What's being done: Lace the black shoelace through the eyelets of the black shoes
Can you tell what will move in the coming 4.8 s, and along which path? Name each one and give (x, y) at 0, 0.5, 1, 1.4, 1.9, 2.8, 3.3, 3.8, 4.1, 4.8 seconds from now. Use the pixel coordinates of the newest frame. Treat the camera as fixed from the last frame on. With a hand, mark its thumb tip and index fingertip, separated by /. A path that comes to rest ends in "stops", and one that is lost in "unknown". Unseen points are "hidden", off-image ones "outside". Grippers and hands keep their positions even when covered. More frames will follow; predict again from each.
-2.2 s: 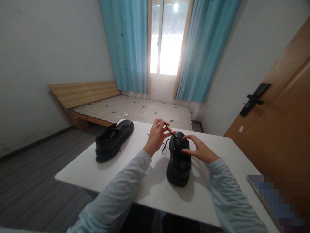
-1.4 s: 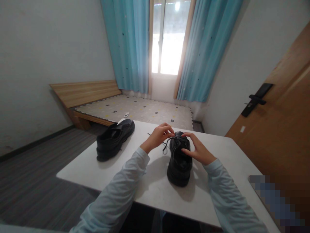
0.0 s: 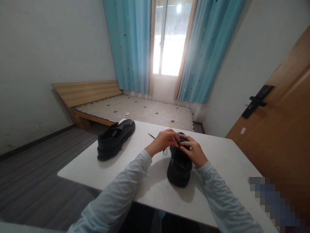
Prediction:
black shoelace: (175, 144) (174, 142) (171, 141) (170, 140) (169, 140) (170, 140) (173, 141) (179, 141) (186, 134) (189, 136)
left hand: (179, 146)/(179, 142) (176, 140)/(174, 140) (168, 135)/(167, 134) (157, 138)/(157, 137) (152, 133)/(145, 131) (157, 129)/(155, 129) (177, 135)/(175, 132) (184, 141)/(180, 138) (185, 144)/(184, 140) (184, 149)/(186, 144)
right hand: (179, 146)/(177, 145) (181, 147)/(181, 148) (188, 143)/(188, 146) (189, 145)/(184, 147) (182, 160)/(183, 163) (192, 134)/(190, 136) (188, 138)/(185, 133) (184, 141)/(182, 140) (193, 135)/(193, 136) (193, 140)/(196, 141)

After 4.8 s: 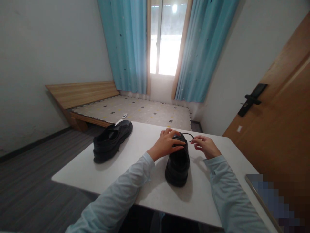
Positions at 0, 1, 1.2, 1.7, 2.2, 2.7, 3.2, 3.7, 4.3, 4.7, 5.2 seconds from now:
black shoelace: (187, 135) (187, 140) (187, 141) (185, 141) (184, 142) (184, 142) (182, 141) (184, 140) (183, 139) (174, 132) (168, 129)
left hand: (182, 148)/(185, 144) (183, 144)/(181, 142) (182, 143)/(181, 143) (180, 143)/(181, 143) (180, 143)/(180, 143) (181, 145)/(180, 144) (179, 139)/(176, 138) (177, 135)/(175, 135) (169, 127)/(171, 128) (157, 116)/(158, 118) (145, 110)/(146, 113)
right hand: (191, 139)/(194, 140) (187, 144)/(190, 145) (187, 144)/(192, 146) (185, 143)/(191, 147) (185, 145)/(189, 147) (185, 144)/(188, 146) (184, 143)/(185, 144) (190, 138)/(193, 140) (198, 136)/(198, 138) (191, 138)/(192, 137) (180, 152)/(181, 135)

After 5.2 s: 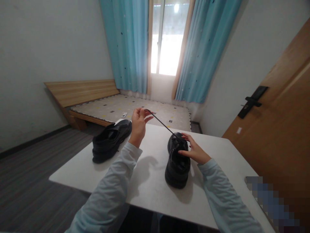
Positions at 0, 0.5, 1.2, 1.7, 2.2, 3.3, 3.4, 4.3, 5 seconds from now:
black shoelace: (167, 127) (164, 132) (173, 142) (173, 142) (174, 142) (175, 140) (175, 140) (187, 137) (188, 141)
left hand: (144, 107)/(144, 111) (144, 109)/(144, 114) (172, 142)/(173, 141) (172, 142)/(171, 141) (172, 142)/(173, 141) (175, 137)/(174, 135) (173, 134)/(173, 132) (177, 152)/(177, 138) (175, 152)/(176, 138)
right hand: (179, 151)/(181, 135) (178, 151)/(181, 133) (182, 140)/(179, 143) (181, 139)/(176, 142) (181, 139)/(176, 142) (179, 139)/(179, 143) (180, 138)/(180, 142) (209, 128)/(205, 131) (219, 127)/(216, 132)

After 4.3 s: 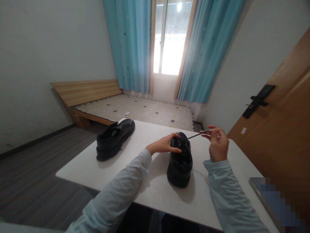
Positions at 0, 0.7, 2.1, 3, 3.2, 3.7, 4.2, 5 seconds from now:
black shoelace: (191, 138) (192, 142) (187, 144) (189, 143) (189, 143) (182, 140) (180, 148) (179, 145)
left hand: (181, 153)/(181, 138) (179, 152)/(180, 138) (184, 149)/(184, 146) (186, 147)/(186, 146) (186, 145)/(185, 145) (181, 131)/(179, 133) (183, 141)/(180, 143) (175, 135)/(174, 136)
right hand: (214, 129)/(210, 132) (225, 128)/(221, 132) (189, 144)/(190, 142) (185, 148)/(185, 140) (186, 148)/(184, 139) (186, 152)/(185, 136) (187, 152)/(185, 137) (190, 138)/(188, 139)

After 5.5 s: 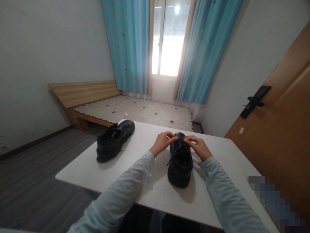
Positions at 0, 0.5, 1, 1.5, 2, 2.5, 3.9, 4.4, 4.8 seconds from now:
left hand: (179, 138)/(175, 139) (176, 137)/(174, 139) (173, 137)/(171, 139) (171, 138)/(170, 139) (174, 140)/(177, 139) (176, 142)/(178, 142) (175, 142)/(175, 142) (181, 141)/(180, 141) (180, 140)/(178, 141)
right hand: (184, 140)/(184, 141) (186, 138)/(187, 141) (188, 139)/(190, 143) (188, 141)/(190, 144) (187, 143)/(187, 143) (184, 142)/(185, 148) (189, 147)/(191, 148) (183, 142)/(184, 143) (184, 139)/(186, 142)

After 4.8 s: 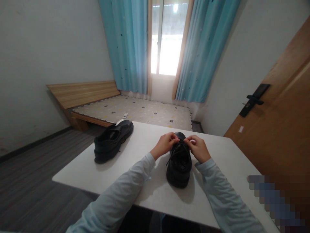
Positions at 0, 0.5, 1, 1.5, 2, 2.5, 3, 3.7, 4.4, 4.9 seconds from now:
left hand: (179, 140)/(177, 141) (175, 135)/(173, 138) (173, 134)/(172, 137) (173, 135)/(171, 137) (180, 143)/(177, 142) (178, 142)/(176, 142) (171, 141)/(171, 140) (179, 140)/(175, 141) (177, 135)/(174, 139) (174, 133)/(172, 137)
right hand: (183, 139)/(185, 142) (187, 136)/(185, 140) (191, 134)/(190, 141) (191, 135)/(191, 141) (180, 143)/(183, 145) (184, 144)/(187, 146) (188, 145)/(193, 147) (182, 142)/(186, 146) (188, 136)/(188, 142) (190, 135)/(191, 143)

